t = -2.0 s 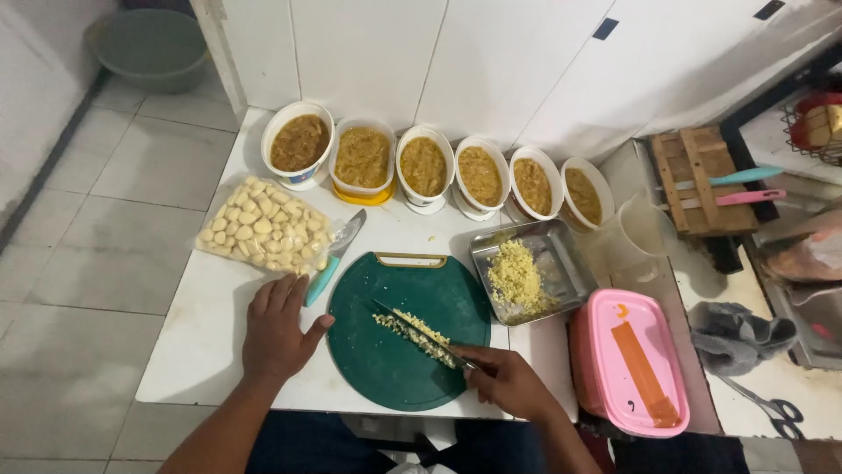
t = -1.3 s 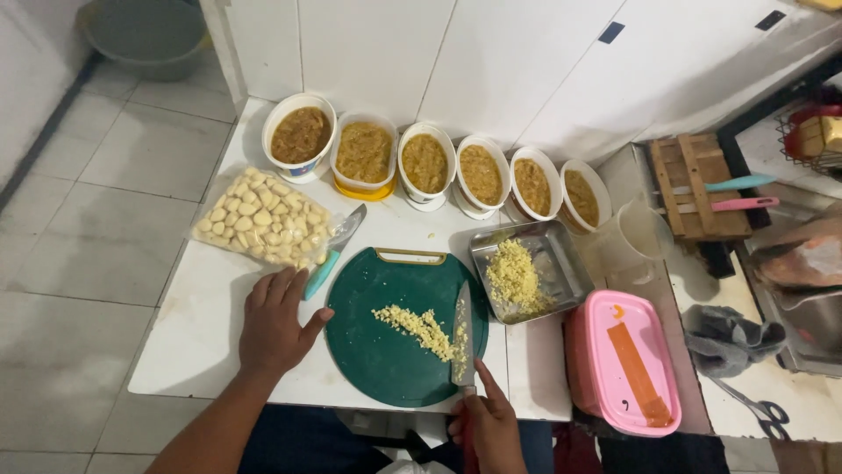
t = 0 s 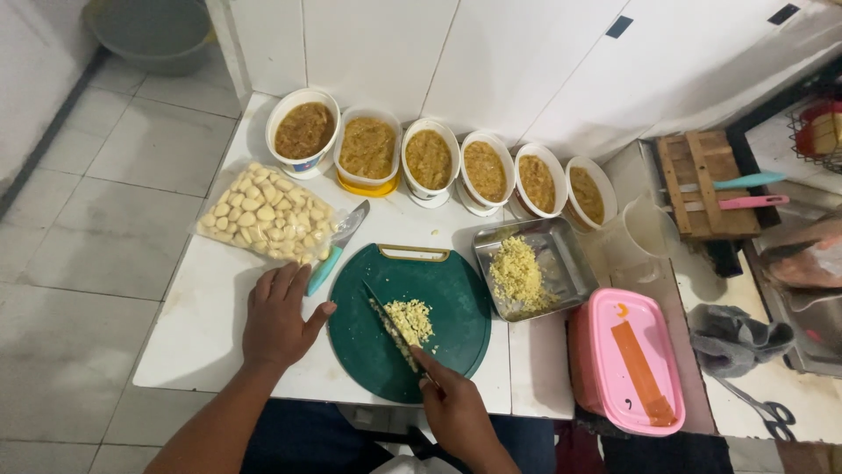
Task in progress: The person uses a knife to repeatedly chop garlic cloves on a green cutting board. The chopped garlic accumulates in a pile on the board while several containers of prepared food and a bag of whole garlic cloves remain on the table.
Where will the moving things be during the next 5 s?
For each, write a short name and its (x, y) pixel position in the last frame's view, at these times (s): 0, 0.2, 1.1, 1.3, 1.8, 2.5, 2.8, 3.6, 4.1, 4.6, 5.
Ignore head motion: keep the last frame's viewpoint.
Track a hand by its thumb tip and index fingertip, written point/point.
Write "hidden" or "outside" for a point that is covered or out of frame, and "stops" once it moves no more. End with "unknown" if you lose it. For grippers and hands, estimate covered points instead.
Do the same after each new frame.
large kitchen knife: (399, 338) (412, 330) (409, 321) (412, 319) (414, 311) (429, 308) (447, 307) (415, 314) (388, 318) (405, 313) (411, 309)
right hand: (426, 382)/(414, 346) (433, 378)/(426, 341) (424, 372)/(418, 329) (426, 368)/(421, 324) (430, 364)/(425, 318) (447, 354)/(443, 310) (456, 353)/(458, 309) (433, 363)/(425, 319) (398, 369)/(396, 325) (420, 362)/(416, 323) (428, 357)/(421, 318)

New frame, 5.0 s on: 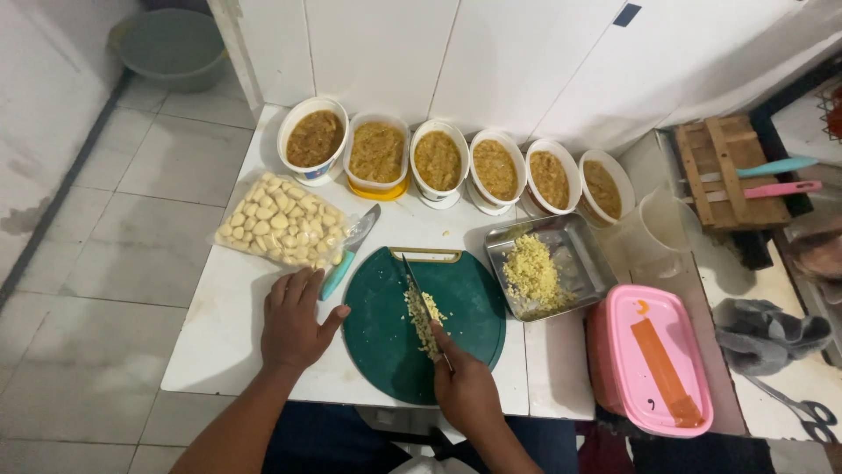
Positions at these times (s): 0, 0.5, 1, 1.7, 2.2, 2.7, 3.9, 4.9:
large kitchen knife: (424, 311) (428, 312) (451, 310) (425, 315) (425, 315) (425, 314) (435, 309) (441, 317)
right hand: (441, 359)/(434, 320) (444, 362)/(438, 322) (462, 355)/(460, 316) (441, 362)/(436, 321) (439, 363)/(433, 324) (438, 364)/(437, 324) (452, 360)/(447, 321) (452, 367)/(449, 328)

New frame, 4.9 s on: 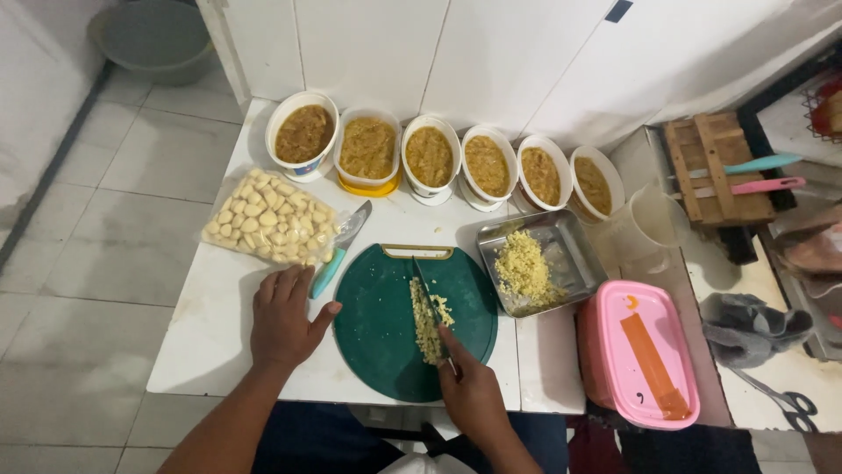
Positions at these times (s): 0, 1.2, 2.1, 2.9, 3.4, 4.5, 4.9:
large kitchen knife: (433, 313) (432, 308) (420, 309) (424, 307) (421, 311) (438, 298) (452, 299)
right hand: (445, 364)/(442, 324) (446, 357)/(445, 318) (437, 357)/(431, 321) (439, 357)/(435, 317) (440, 360)/(434, 321) (450, 348)/(449, 308) (465, 343)/(463, 305)

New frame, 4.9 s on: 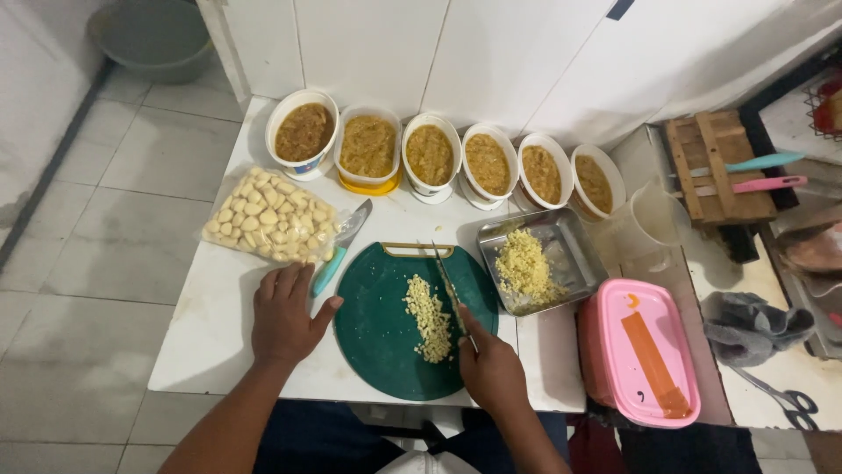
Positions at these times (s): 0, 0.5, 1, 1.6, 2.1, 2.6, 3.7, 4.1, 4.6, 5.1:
large kitchen knife: (453, 298) (444, 297) (416, 322) (395, 334) (414, 315) (415, 311) (432, 307) (442, 304) (471, 314) (414, 318)
right hand: (465, 342)/(463, 303) (460, 338)/(451, 302) (466, 359)/(437, 332) (431, 377)/(410, 342) (437, 366)/(429, 328) (437, 362)/(429, 322) (448, 355)/(443, 316) (455, 355)/(454, 316) (481, 360)/(481, 321) (429, 368)/(425, 328)

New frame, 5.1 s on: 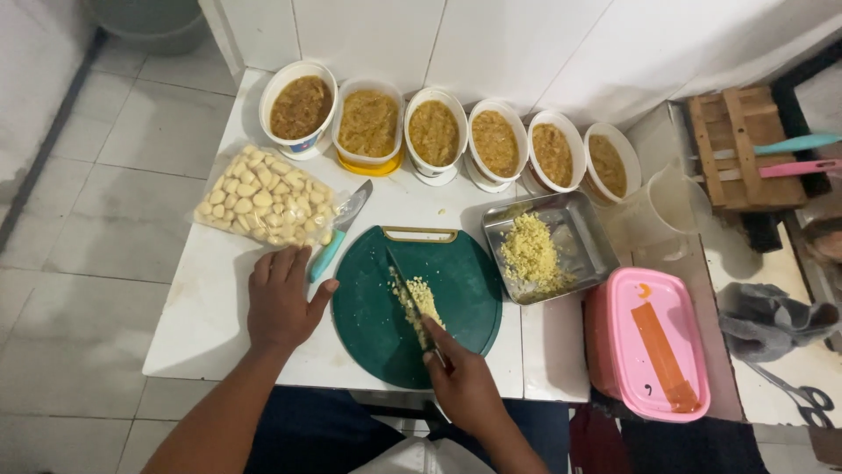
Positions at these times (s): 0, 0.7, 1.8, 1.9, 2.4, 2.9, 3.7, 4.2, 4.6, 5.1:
large kitchen knife: (414, 305) (431, 293) (408, 311) (406, 312) (437, 294) (443, 288) (459, 285) (463, 291) (440, 293) (429, 289)
pile of chopped garlic: (420, 305) (431, 305) (435, 307) (435, 306) (436, 298) (434, 299) (442, 305) (443, 306) (431, 300) (424, 300)
right hand: (430, 357)/(426, 315) (447, 347)/(443, 305) (422, 362)/(418, 319) (424, 364)/(419, 323) (454, 349)/(451, 308) (457, 342)/(454, 302) (470, 338)/(471, 299) (473, 341)/(472, 300) (451, 341)/(451, 300) (442, 342)/(440, 302)

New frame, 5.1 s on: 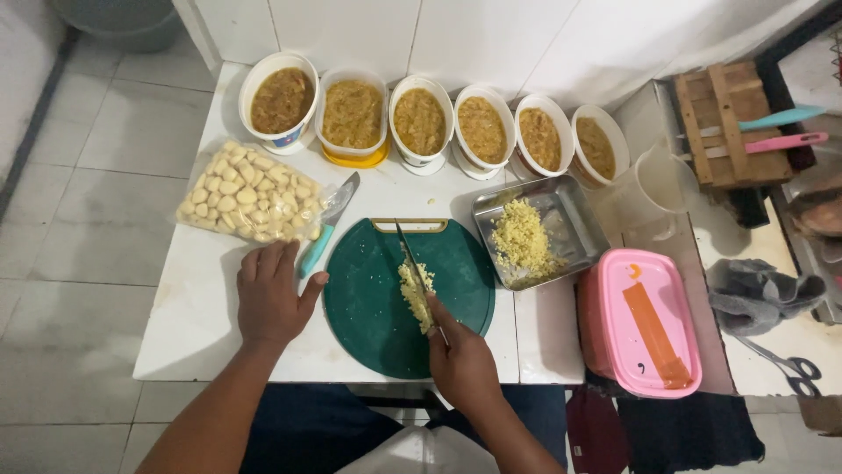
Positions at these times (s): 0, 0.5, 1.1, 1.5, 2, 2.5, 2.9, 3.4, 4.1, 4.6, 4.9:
large kitchen knife: (420, 280) (403, 286) (422, 285) (425, 285) (434, 278) (471, 291) (434, 280) (422, 287) (427, 297) (436, 281) (444, 279)
right hand: (434, 332)/(431, 293) (423, 343)/(419, 299) (437, 339)/(436, 299) (440, 336)/(437, 296) (446, 331)/(446, 290) (478, 339)/(481, 300) (440, 339)/(445, 296) (445, 340)/(439, 301) (452, 340)/(440, 305) (450, 335)/(448, 295) (457, 331)/(455, 290)

